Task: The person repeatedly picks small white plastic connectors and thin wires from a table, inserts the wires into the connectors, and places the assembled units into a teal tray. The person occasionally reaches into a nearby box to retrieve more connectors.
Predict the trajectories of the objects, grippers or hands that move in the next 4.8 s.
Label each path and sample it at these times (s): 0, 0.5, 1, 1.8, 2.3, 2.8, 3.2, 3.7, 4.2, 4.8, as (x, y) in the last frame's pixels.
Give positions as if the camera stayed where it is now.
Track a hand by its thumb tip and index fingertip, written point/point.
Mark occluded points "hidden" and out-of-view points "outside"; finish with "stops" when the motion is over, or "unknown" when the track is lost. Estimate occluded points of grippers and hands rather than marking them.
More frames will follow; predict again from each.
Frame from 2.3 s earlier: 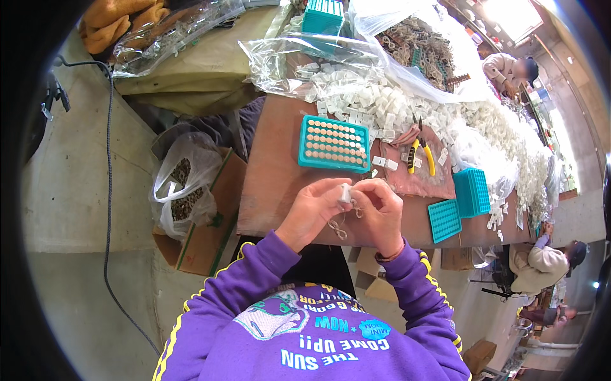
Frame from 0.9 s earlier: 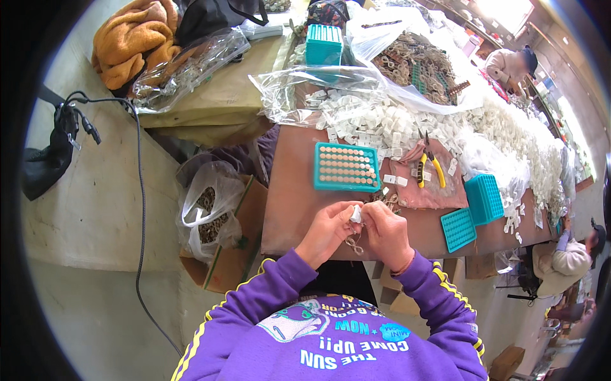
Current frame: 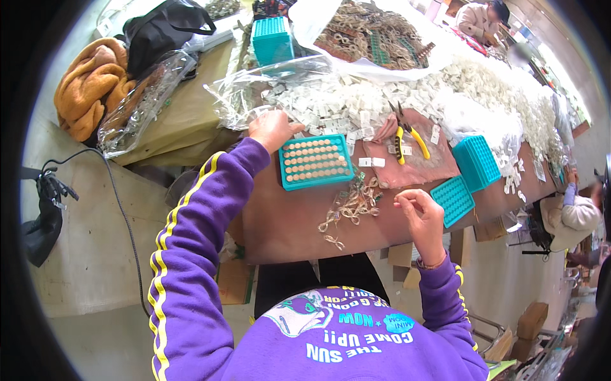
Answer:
small white hinged plastic connector: hidden (293, 109) (312, 202) (367, 219) (348, 203) (346, 206) (334, 202) (343, 201) (350, 219) (349, 216)
thin coiled wire with small circuit board: hidden (362, 198) (374, 202) (391, 203) (364, 192) (370, 195) (421, 210) (401, 236) (375, 255) (369, 252)
thin coiled wire with green circuit board: hidden hidden hidden hidden hidden (342, 240) (398, 233) (383, 258) (366, 281) (350, 272)
left hand: (301, 128)/(283, 130) (296, 110)/(289, 110) (319, 203)/(324, 197) (382, 217)/(381, 200) (358, 198)/(355, 194) (362, 205)/(357, 200) (343, 187)/(347, 171) (342, 211)/(356, 193) (348, 231)/(345, 219) (348, 233)/(341, 226)
right hand: (402, 200)/(402, 198) (378, 188)/(379, 183) (397, 200)/(398, 197) (397, 204)/(401, 186) (376, 185)/(376, 172) (378, 185)/(383, 179) (424, 181)/(421, 169) (393, 219)/(384, 209) (368, 229)/(359, 224) (358, 228)/(355, 230)

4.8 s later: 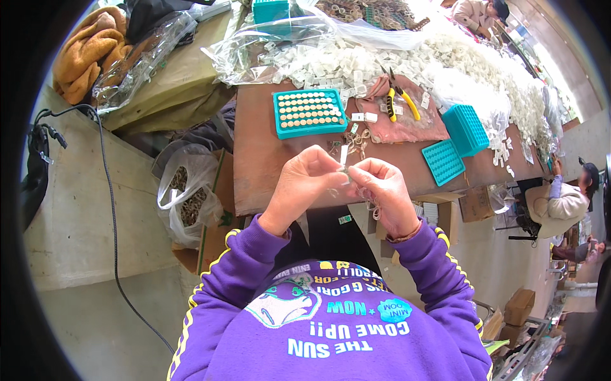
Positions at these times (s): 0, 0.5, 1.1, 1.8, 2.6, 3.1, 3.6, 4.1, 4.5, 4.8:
small white hinged plastic connector: (344, 160) (334, 139) (298, 118) (297, 121) (301, 138) (314, 135) (320, 135) stops
thin coiled wire with small circuit board: (366, 195) (346, 179) (319, 165) (314, 166) (310, 177) (323, 169) (324, 173) stops
thin coiled wire with green circuit board: (345, 219) (342, 204) (313, 181) (314, 177) (322, 184) (321, 182) (321, 184) (321, 183) (304, 204) (304, 204)
left hand: (343, 178)/(336, 171) (335, 156)/(327, 146) (295, 125)/(290, 121) (296, 130)/(289, 126) (290, 142)/(294, 139) (304, 139)/(308, 137) (310, 141)/(314, 135) (313, 143)/(317, 136) (310, 140)/(316, 134) (310, 139)/(317, 134)
right hand: (354, 169)/(350, 175) (348, 149)/(341, 153) (310, 140)/(309, 141) (308, 142)/(312, 139) (342, 112)/(343, 108) (344, 107)/(347, 102) (345, 115)/(344, 113) (330, 140)/(323, 133) stops

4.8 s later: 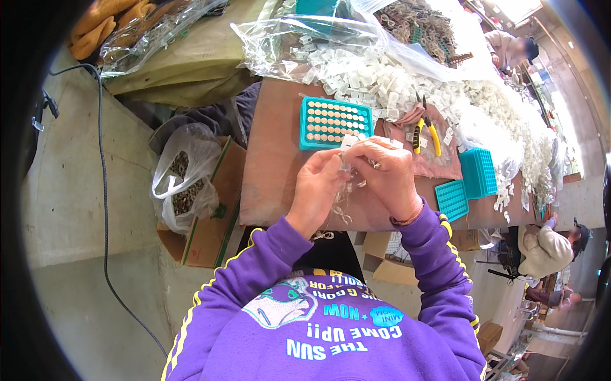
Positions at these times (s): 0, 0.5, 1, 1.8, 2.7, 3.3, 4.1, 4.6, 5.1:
small white hinged plastic connector: (347, 152) (336, 147) (342, 149) (343, 149) (351, 153) (351, 154) (364, 160) (367, 164) (364, 156)
thin coiled wire with small circuit board: (342, 196) (340, 196) (341, 195) (342, 197) (343, 197) (345, 192) (353, 196) (357, 194) (361, 194)
left hand: (333, 157)/(340, 151) (324, 151)/(332, 146) (329, 153)/(334, 148) (331, 152)/(338, 146) (336, 144)/(349, 142) (337, 149)/(355, 144) (359, 161)/(361, 150) (361, 164)/(360, 156) (347, 152)/(358, 144)
right hand: (354, 159)/(350, 153) (393, 137)/(392, 123) (370, 147)/(372, 143) (354, 165)/(353, 145) (360, 151)/(360, 139) (356, 167)/(357, 148) (365, 168)/(365, 149) (369, 171)/(366, 153) (390, 164)/(398, 143)

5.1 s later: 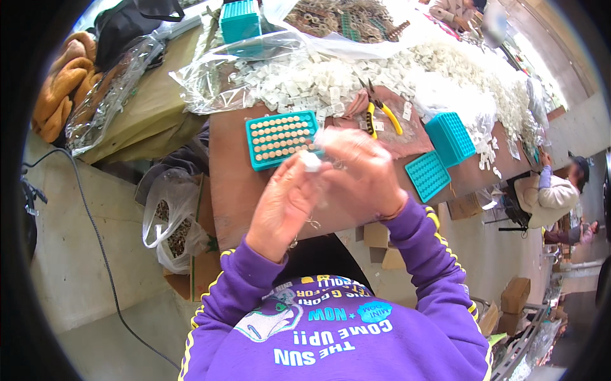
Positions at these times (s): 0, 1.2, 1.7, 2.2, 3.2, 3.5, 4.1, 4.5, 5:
small white hinged plastic connector: (310, 161) (292, 162) (301, 168) (306, 171) (313, 175) (314, 177) hidden hidden hidden
thin coiled wire with small circuit board: (318, 198) (300, 198) (301, 207) (303, 206) (302, 209) (299, 209) hidden hidden hidden
left hand: (293, 163)/(302, 151) (277, 164)/(282, 153) (286, 164)/(297, 155) (289, 166)/(303, 159) (302, 169)/(313, 161) (305, 172)/(313, 163) (278, 124)/(273, 107) (264, 188)/(263, 170) (292, 232)/(290, 224)
right hand: (337, 161)/(336, 140) (397, 143)/(398, 142) (320, 156)/(317, 151) (317, 167)/(318, 165) (324, 174)/(326, 170) (323, 176)/(325, 171) (340, 189)/(341, 180) (370, 182)/(370, 178) (317, 224)/(311, 214)

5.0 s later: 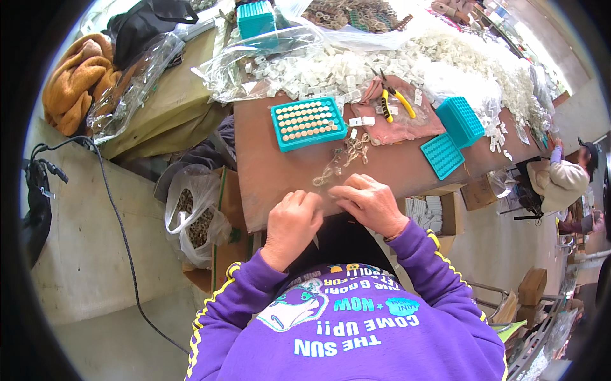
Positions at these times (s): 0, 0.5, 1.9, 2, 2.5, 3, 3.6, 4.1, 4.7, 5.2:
left hand: (318, 211)/(316, 202) (299, 175)/(299, 159) (378, 200)/(401, 186) (379, 199)/(403, 182) (370, 187)/(396, 167) (379, 208)/(393, 180) (376, 198)/(391, 176) (370, 184)/(386, 165) (366, 173)/(383, 157) (364, 169)/(383, 155)
right hand: (341, 201)/(336, 191) (375, 200)/(374, 196) (346, 235)/(346, 234) (343, 228)/(341, 228) (333, 211)/(331, 211) (354, 208)/(351, 209) (365, 210)/(362, 211) (348, 191)/(346, 191) (342, 162)/(343, 160) (340, 175)/(339, 176)

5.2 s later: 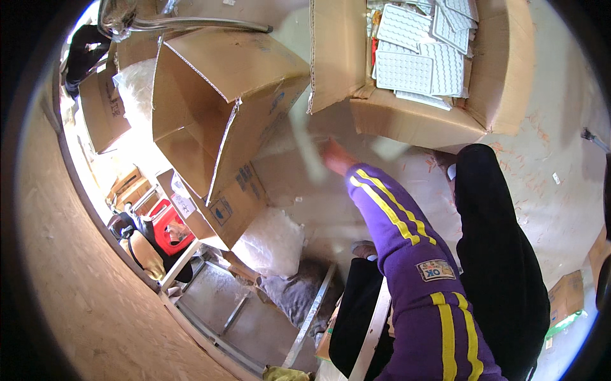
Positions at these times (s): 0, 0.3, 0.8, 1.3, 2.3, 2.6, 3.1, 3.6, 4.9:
thin looped wire with green circuit board: hidden hidden (376, 304) outside outside outside outside outside outside
right hand: (325, 158)/(327, 155) (337, 210)/(336, 211) (367, 310)/(360, 299) outside outside outside outside outside outside

